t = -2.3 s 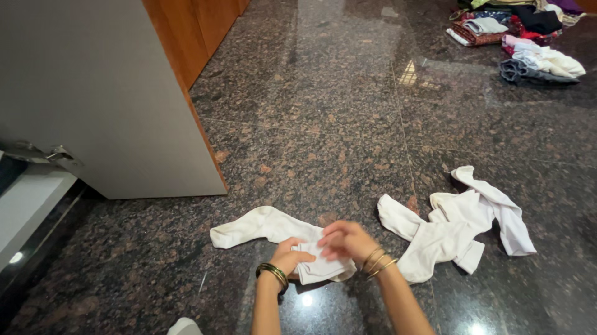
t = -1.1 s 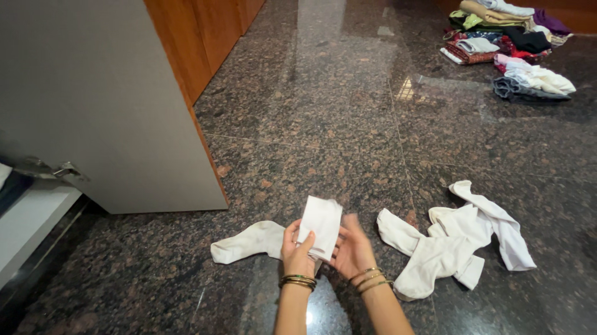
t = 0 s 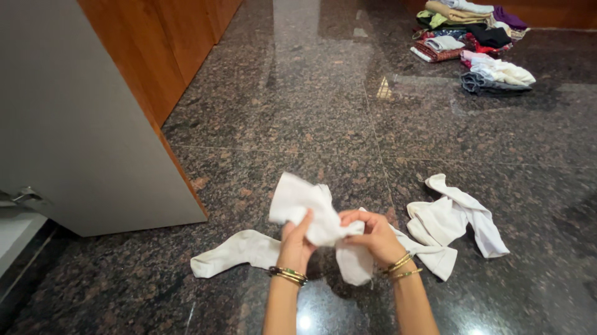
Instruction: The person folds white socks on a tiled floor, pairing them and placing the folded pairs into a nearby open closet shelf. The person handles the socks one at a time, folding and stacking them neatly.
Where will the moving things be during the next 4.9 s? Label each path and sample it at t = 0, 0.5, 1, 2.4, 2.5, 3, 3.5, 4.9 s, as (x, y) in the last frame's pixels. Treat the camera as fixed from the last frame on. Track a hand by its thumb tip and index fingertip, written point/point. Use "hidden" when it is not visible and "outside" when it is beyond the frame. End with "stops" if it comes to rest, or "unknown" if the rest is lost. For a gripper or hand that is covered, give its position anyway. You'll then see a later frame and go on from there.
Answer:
white sock with stained sole: (317, 219) (342, 207) (376, 214) (344, 230) (345, 229) (343, 234) (341, 234) (331, 230)
left hand: (307, 213)/(312, 209) (342, 227)/(342, 212) (361, 228)/(339, 197) (335, 235)/(334, 229) (337, 231)/(333, 233) (330, 236)/(326, 235) (327, 238)/(328, 231) (317, 233)/(312, 217)
right hand: (347, 245)/(345, 229) (373, 194)/(362, 188) (380, 218)/(384, 196) (352, 220)/(352, 219) (354, 218)/(353, 218) (347, 230)/(349, 225) (351, 229)/(347, 220) (332, 232)/(336, 217)

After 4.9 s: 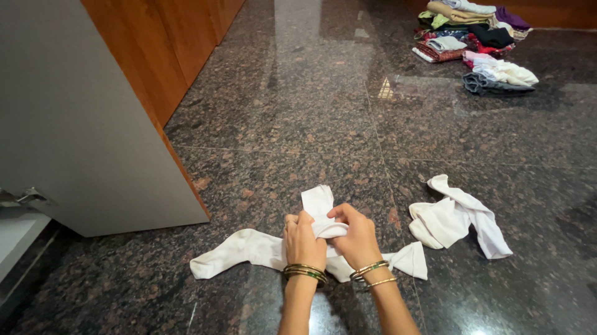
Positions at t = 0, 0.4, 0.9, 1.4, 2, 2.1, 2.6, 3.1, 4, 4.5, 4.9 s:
white sock with stained sole: (329, 232) (342, 232) (325, 228) (339, 219) (343, 217) (343, 220) (327, 217) (329, 225) (321, 219) (317, 217) (329, 223)
left hand: (316, 235)/(310, 219) (338, 233)/(331, 226) (312, 235)/(308, 223) (331, 232)/(327, 209) (346, 227)/(335, 222) (346, 225)/(332, 225) (325, 221)/(311, 222) (333, 216)/(313, 227) (309, 218)/(291, 204) (306, 219)/(301, 208) (307, 214)/(317, 209)
right hand: (330, 234)/(334, 219) (348, 224)/(352, 214) (326, 232)/(327, 219) (344, 219)/(352, 205) (352, 215)/(361, 219) (352, 212)/(359, 214) (332, 214)/(336, 202) (339, 217)/(348, 218) (327, 219)/(322, 211) (329, 218)/(331, 197) (344, 215)/(333, 203)

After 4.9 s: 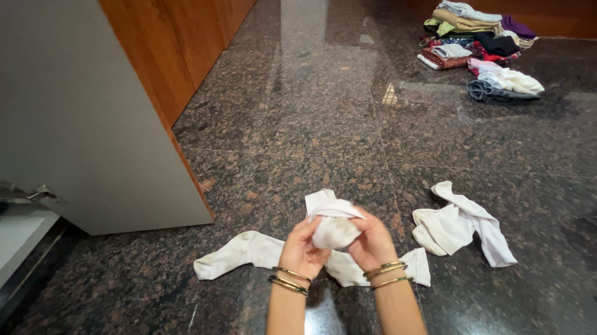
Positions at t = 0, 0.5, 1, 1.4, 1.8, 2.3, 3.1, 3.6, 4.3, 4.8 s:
white sock with stained sole: (335, 227) (337, 252) (338, 243) (334, 252) (355, 224) (322, 239) (337, 267) (332, 260) (332, 252) (312, 246)
left hand: (314, 217)/(324, 213) (307, 219)/(329, 218) (312, 220)/(317, 216) (322, 221)/(328, 221) (302, 229)/(320, 233) (246, 223)/(244, 223) (281, 244)/(287, 246) (300, 241)/(307, 233) (312, 240)/(307, 223) (269, 223)/(271, 216)
right hand: (350, 219)/(339, 207) (354, 211)/(333, 213) (367, 216)/(350, 221) (354, 222)/(345, 235) (399, 198)/(370, 198) (397, 218)/(378, 225) (404, 245)/(406, 239) (312, 240)/(313, 230) (329, 223)/(326, 225) (333, 263)/(330, 240)

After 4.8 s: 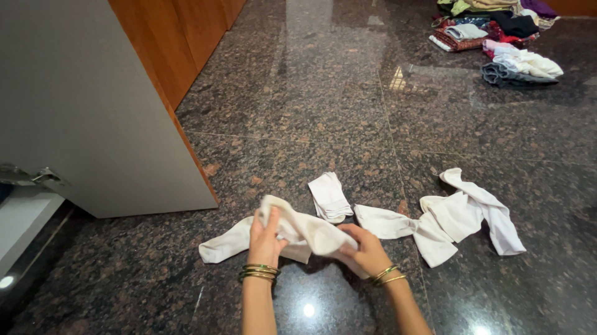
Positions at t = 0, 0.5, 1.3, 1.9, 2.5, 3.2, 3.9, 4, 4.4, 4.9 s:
white sock with stained sole: (315, 234) (318, 244) (308, 233) (317, 242) (311, 240) (301, 242) (342, 268) (343, 267) (345, 268) (358, 270)
left hand: (271, 212)/(273, 204) (306, 244)/(302, 228) (296, 225)/(300, 219) (281, 215)/(294, 220) (296, 227)/(302, 214) (273, 219)/(280, 207) (312, 260)/(314, 255) (320, 273)/(326, 263) (327, 297)/(322, 269) (309, 265)/(297, 244)
right hand: (336, 252)/(334, 229) (330, 240)/(333, 231) (318, 236)/(318, 230) (341, 219)/(339, 222) (326, 220)/(326, 204) (333, 254)/(327, 249) (360, 266)/(351, 263) (344, 267)/(336, 255) (365, 276)/(376, 263) (379, 250)/(375, 254)

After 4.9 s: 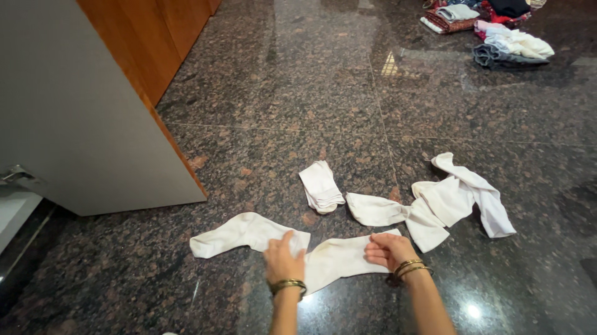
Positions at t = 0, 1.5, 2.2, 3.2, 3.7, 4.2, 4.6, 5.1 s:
twisted white sock: (404, 213) (437, 229) (350, 201) (374, 186) (407, 195) stops
stacked pair of long white socks: (445, 199) (445, 199) (445, 199) (445, 199) (445, 199) (469, 208) (483, 210) (493, 186)
left hand: (305, 254)/(293, 233) (357, 286)/(362, 269) (330, 198)/(324, 184) (337, 211)/(335, 202) (360, 249)/(355, 239) (356, 243)/(352, 234) (355, 243)/(352, 234) (368, 239)/(355, 211)
right hand: (375, 236)/(371, 240) (445, 241)/(467, 247) (360, 201)/(352, 191) (417, 173)/(407, 176) (441, 243)/(472, 223) (437, 231)/(458, 224) (507, 221)/(504, 211) (463, 183)/(445, 182)

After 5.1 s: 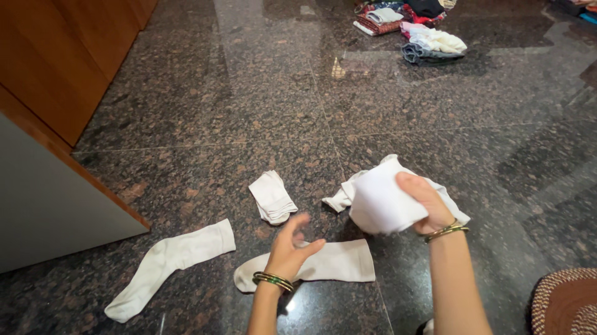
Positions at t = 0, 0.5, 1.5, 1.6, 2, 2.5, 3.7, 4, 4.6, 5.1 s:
stacked pair of long white socks: (385, 198) (325, 238) (91, 232) (26, 263) outside outside outside outside outside hidden
left hand: (322, 244)/(308, 218) (316, 261)/(305, 234) (129, 167)/(116, 164) (79, 183)/(59, 180) outside/(8, 272) outside outside outside outside (270, 250)/(267, 224)
right hand: (401, 176)/(386, 176) (369, 184)/(365, 174) (172, 222)/(159, 200) (121, 244)/(114, 221) outside/(8, 261) outside outside outside outside (299, 212)/(303, 199)

